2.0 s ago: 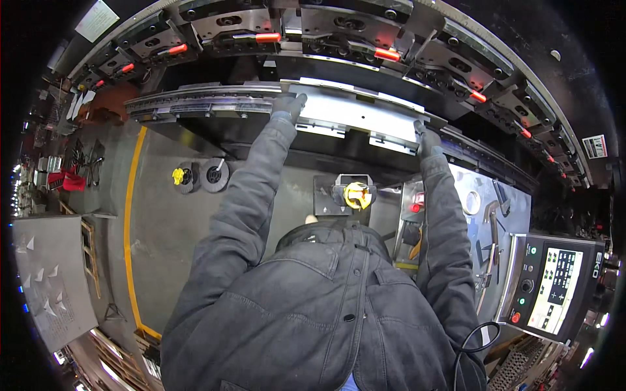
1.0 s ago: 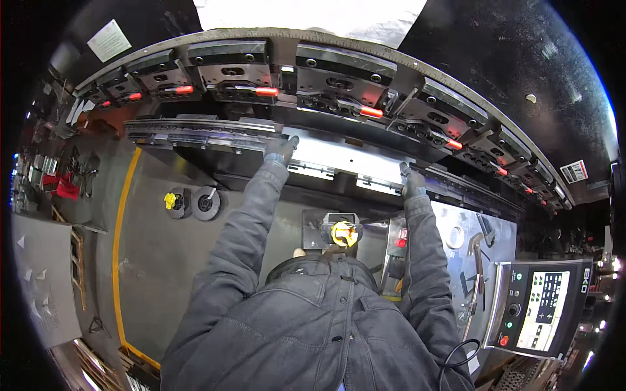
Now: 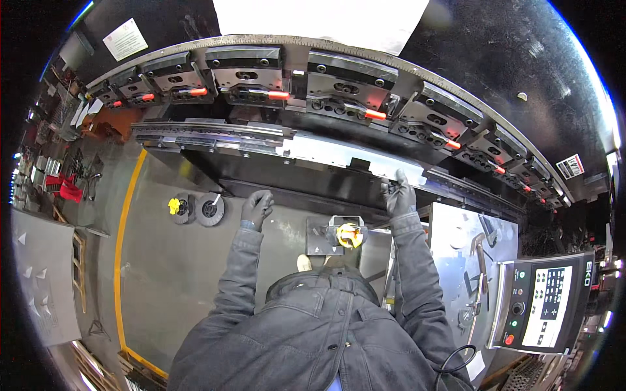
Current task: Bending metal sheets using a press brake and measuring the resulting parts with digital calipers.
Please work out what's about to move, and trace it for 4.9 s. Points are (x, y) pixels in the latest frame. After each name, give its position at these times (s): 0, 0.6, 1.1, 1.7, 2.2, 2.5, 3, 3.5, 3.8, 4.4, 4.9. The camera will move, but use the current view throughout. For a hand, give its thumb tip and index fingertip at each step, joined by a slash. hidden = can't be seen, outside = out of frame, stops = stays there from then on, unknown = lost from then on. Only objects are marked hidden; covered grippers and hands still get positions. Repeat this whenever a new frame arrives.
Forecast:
notched silver sheet-metal part: (357, 156) (370, 203) (345, 176) (354, 159) (356, 158) (356, 156) (358, 157) (351, 155) (352, 145) (356, 143) (352, 150)
left hand: (266, 189)/(266, 187) (315, 216)/(312, 188) (312, 177)/(315, 171) (324, 143)/(325, 144) (313, 143)/(314, 142) (314, 143)/(314, 142) (314, 139)/(313, 144) (306, 136)/(307, 138) (295, 134)/(295, 133) (303, 127)/(298, 125) (297, 138)/(295, 136)
right hand: (401, 169)/(395, 170) (393, 197)/(392, 200) (381, 216)/(378, 212) (400, 166)/(394, 166) (403, 167)/(398, 166) (404, 167)/(399, 165) (406, 165)/(401, 164) (411, 160)/(406, 161) (415, 161)/(410, 162) (418, 154)/(415, 153) (410, 160)/(409, 157)

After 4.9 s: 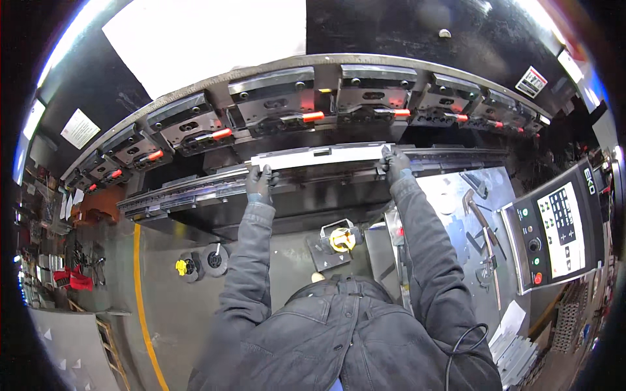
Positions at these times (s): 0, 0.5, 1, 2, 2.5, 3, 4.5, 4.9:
notched silver sheet-metal part: (322, 156) (396, 217) (428, 247) (456, 274) (455, 276) (461, 269) (463, 264) (449, 288)
digital caliper: (494, 264) (494, 264) (472, 247) (513, 220) (466, 213) (472, 203) (471, 206) (518, 207)
left hand: (266, 164)/(264, 163) (363, 212)/(365, 189) (375, 237)/(376, 230) (459, 245)/(466, 266) (469, 242)/(473, 253) (466, 239)/(471, 251) (477, 234)/(483, 247) (451, 258)/(457, 275)
right hand: (378, 144)/(376, 142) (426, 293)/(428, 281) (483, 283)/(488, 277) (502, 289)/(505, 280) (486, 283)/(486, 273) (493, 273)/(490, 265) (492, 286)/(489, 274) (522, 274)/(522, 265)

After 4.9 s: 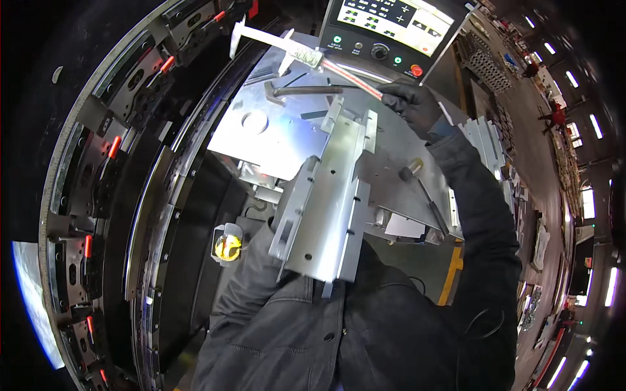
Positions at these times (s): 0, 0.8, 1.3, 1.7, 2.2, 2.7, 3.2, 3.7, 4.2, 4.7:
notched silver sheet-metal part: (331, 191) (333, 193) (331, 185) (329, 183) (313, 169) (294, 161) (295, 158) (301, 160) stops
digital caliper: (304, 55) (304, 75) (286, 84) (279, 94) (386, 130) (371, 170) (351, 182) (338, 191) (339, 189) (338, 195)
left hand: (302, 166)/(326, 171) (303, 184)/(329, 193) (304, 186)/(322, 183) (310, 163)/(323, 160) (299, 150)/(310, 152) (276, 153)/(275, 151) (256, 188)/(254, 178) (261, 195)/(287, 185) stops
right hand: (387, 97)/(378, 89) (381, 102)/(372, 96) (375, 109)/(366, 102) (374, 121)/(365, 114) (397, 169)/(393, 158) (384, 191)/(386, 175) (360, 197)/(361, 177) (352, 198)/(349, 182) (353, 195)/(349, 180) (357, 202)/(351, 184)

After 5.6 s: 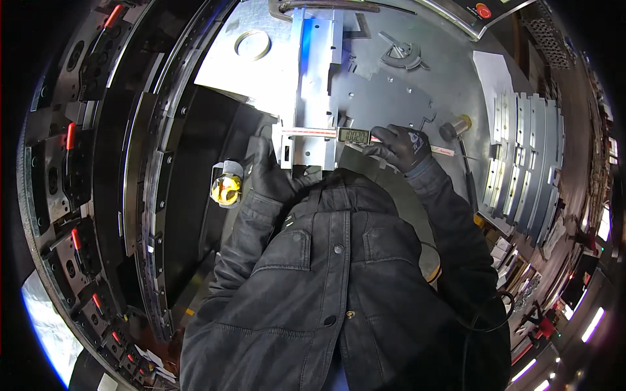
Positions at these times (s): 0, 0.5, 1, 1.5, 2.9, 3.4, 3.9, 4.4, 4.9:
notched silver sheet-metal part: (314, 90) (315, 88) (316, 97) (317, 99) (313, 95) (305, 128) (308, 137) stops
digital caliper: (354, 136) (356, 137) (359, 106) (359, 116) (353, 119) (378, 67) (366, 69) (364, 70) (360, 70)
left hand: (261, 136)/(294, 127) (262, 135)/(295, 127) (286, 154)/(299, 144) (289, 155)/(301, 143) (280, 156)/(291, 140) (275, 189)/(275, 167) (275, 198)/(275, 179) (273, 201)/(272, 180) (276, 198)/(274, 175)
right hand: (375, 147)/(375, 126) (375, 147)/(374, 126) (380, 118)/(377, 102) (377, 126)/(376, 108) (370, 131)/(374, 114) (393, 86)/(394, 68) (383, 82)/(382, 66) stops

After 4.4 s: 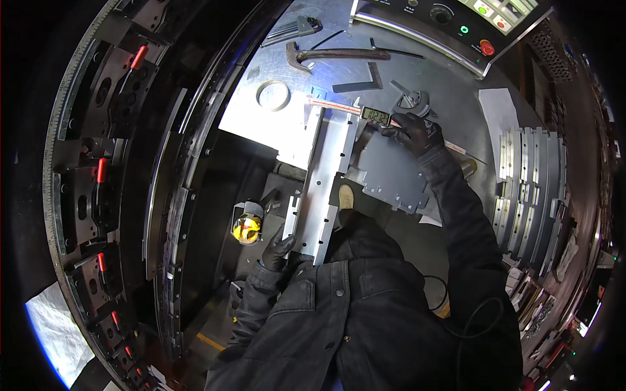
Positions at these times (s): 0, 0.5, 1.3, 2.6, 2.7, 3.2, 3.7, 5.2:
digital caliper: (376, 116) (372, 116) (370, 142) (367, 142) (366, 142) (372, 115) stops
right hand: (393, 128)/(393, 112) (391, 129)/(389, 112) (386, 152)/(386, 139) (382, 155)/(385, 143) (381, 154)/(385, 143) (386, 129)/(387, 116) (389, 124)/(388, 111) (391, 126)/(387, 109)

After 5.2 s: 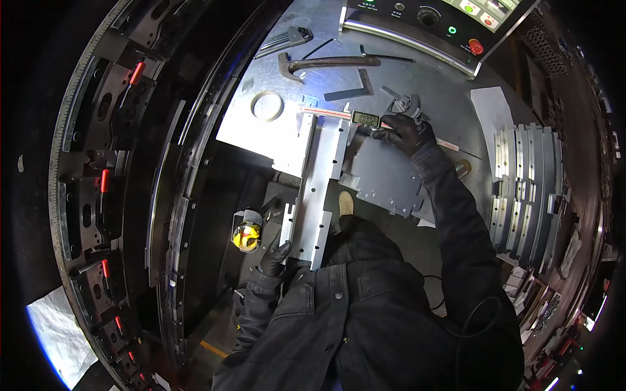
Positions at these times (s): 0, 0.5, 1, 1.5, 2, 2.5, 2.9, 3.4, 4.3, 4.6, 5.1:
notched silver sheet-metal part: (316, 186) (317, 185) (322, 185) (323, 186) (327, 181) (326, 179) (325, 179) (322, 180) (309, 172) (310, 182) (316, 181)
digital caliper: (366, 119) (366, 118) (382, 119) (362, 225) (360, 229) (356, 231) (355, 228) (384, 194) (351, 197) (346, 198) (346, 209)
left hand: (290, 246)/(288, 225) (289, 244)/(289, 225) (285, 235)/(293, 219) (303, 262)/(279, 215) (263, 224)/(300, 208) (266, 221)/(305, 212) (300, 242)/(292, 208) (307, 220)/(296, 195) (293, 213)/(321, 206) (305, 210)/(339, 211) (304, 194)/(336, 185)
right hand: (387, 131)/(382, 114) (384, 130)/(381, 113) (396, 139)/(396, 120) (376, 234)/(376, 216) (371, 240)/(374, 221) (368, 242)/(373, 221) (368, 239)/(371, 218) (390, 215)/(394, 197) (369, 210)/(370, 192) (365, 212)/(365, 193) (366, 222)/(363, 197)

